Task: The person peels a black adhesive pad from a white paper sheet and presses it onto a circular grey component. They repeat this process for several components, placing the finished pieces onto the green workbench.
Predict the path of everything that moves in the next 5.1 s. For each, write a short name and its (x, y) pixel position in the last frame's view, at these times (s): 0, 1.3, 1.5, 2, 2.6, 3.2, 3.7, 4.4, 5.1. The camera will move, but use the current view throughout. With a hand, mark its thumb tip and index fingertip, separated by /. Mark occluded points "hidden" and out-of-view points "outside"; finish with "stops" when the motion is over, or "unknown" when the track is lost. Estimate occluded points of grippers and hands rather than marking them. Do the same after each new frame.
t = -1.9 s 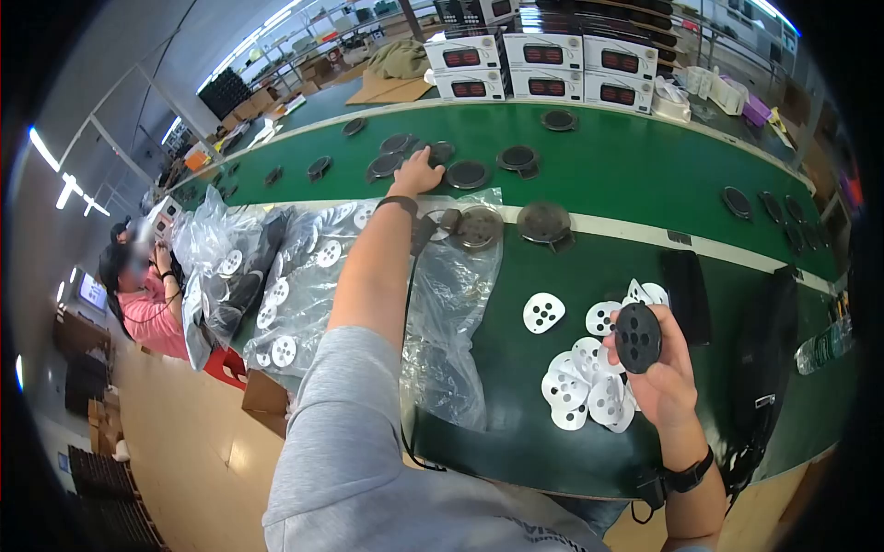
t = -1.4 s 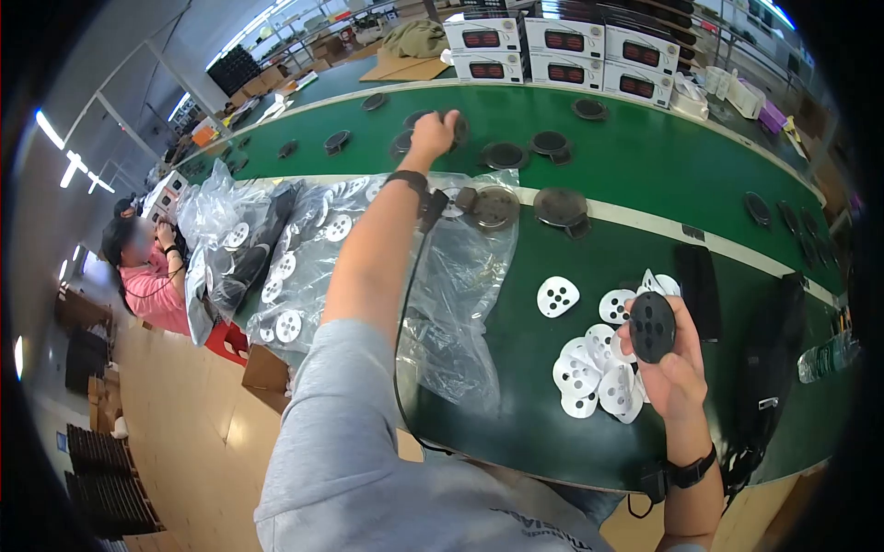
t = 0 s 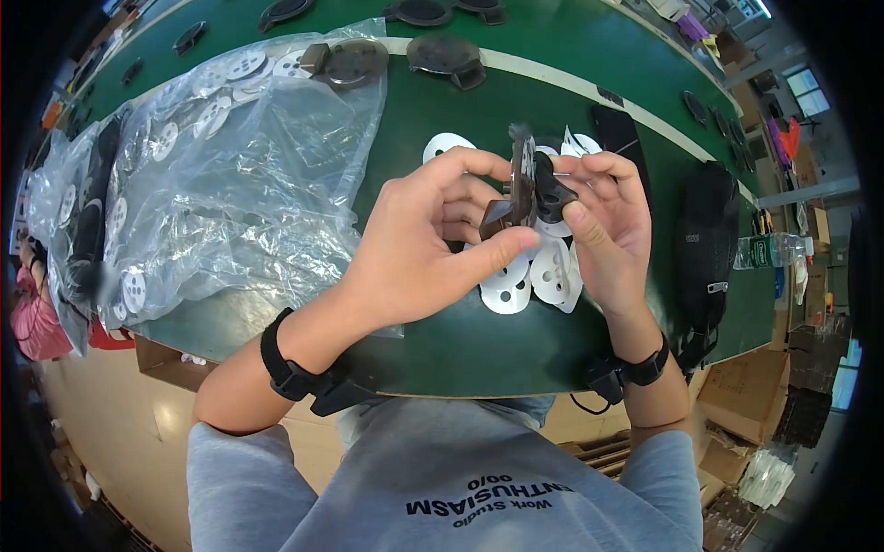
black round adhesive pad: (548, 188) (566, 189) (565, 190) (545, 200) (581, 240) (583, 256) (593, 257) (565, 179) outside
circular grey plastic component: (519, 182) (540, 195) (542, 194) (534, 200) (570, 241) (576, 257) (582, 257) (557, 179) outside
left hand: (515, 243)/(508, 179) (515, 224)/(517, 175) (515, 226)/(520, 180) (509, 225)/(497, 179) (533, 258)/(523, 229) (527, 268)/(535, 245) (532, 268)/(535, 245) (446, 182)/(422, 165) (321, 106)/(318, 64)
right hand: (570, 208)/(586, 157) (557, 227)/(586, 177) (556, 232)/(582, 183) (551, 229)/(577, 176) (557, 247)/(581, 220) (548, 262)/(569, 236) (551, 264)/(571, 233) (599, 172)/(585, 170) (611, 171)/(592, 127)

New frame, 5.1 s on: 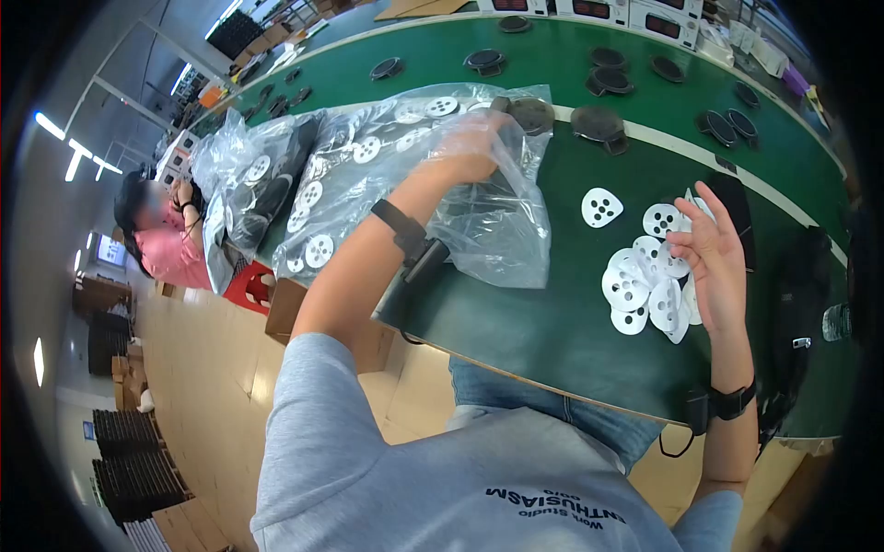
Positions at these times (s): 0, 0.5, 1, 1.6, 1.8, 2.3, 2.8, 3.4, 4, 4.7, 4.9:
black round adhesive pad: hidden hidden hidden (666, 209) (671, 222) (664, 231) (662, 244) (642, 200) (665, 243) (700, 209) (699, 213)
white paper backing sheet: hidden hidden hidden (667, 209) (674, 223) (670, 230) (667, 244) (724, 217) (721, 213) hidden hidden
left hand: (508, 153)/(506, 121) (498, 160)/(482, 127) (478, 152)/(474, 129) (645, 210)/(647, 210) (650, 241)/(655, 231) (648, 257)/(657, 244) (648, 264)/(654, 255) (613, 202)/(623, 203) (644, 233)/(639, 221) (647, 183)/(648, 166) (625, 148)/(592, 119)
right hand: (703, 217)/(697, 186) (701, 222)/(694, 190) (693, 227)/(688, 195) (679, 254)/(681, 241) (674, 251)/(678, 237) (670, 261)/(674, 247) (673, 266)/(674, 257) (723, 230)/(722, 230) (664, 268)/(675, 250) (692, 235)/(705, 218) (691, 231)/(702, 213)

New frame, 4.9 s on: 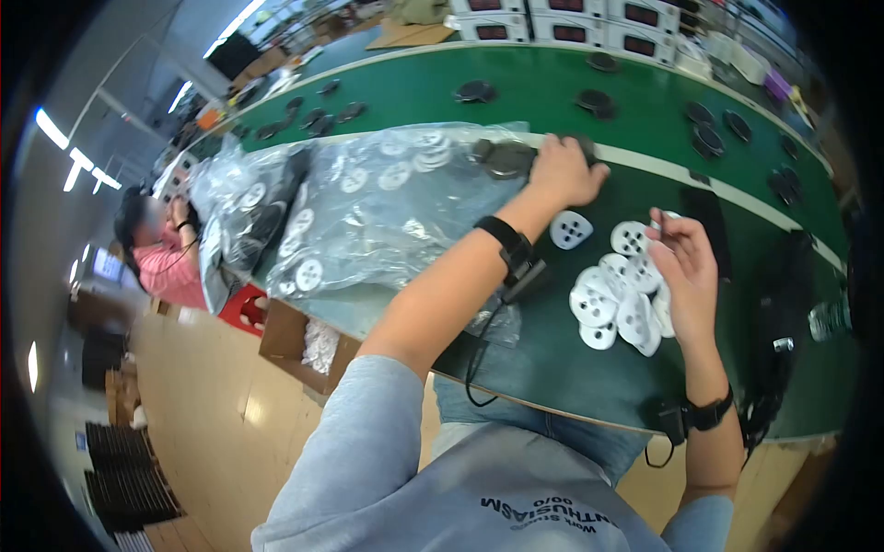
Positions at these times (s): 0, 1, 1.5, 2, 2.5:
circular grey plastic component: (580, 150) (635, 159) (617, 124) (615, 228) (616, 240)
black round adhesive pad: (660, 228) (665, 229) (677, 226) (646, 231) (632, 235)
left hand: (595, 171)/(564, 144) (640, 188)/(634, 145) (623, 135)/(613, 117) (602, 248)/(593, 228) (609, 265)/(611, 225)
right hand: (652, 246)/(664, 228) (650, 254)/(668, 228) (687, 241)/(678, 214) (649, 257)/(660, 218) (647, 247)/(651, 221)

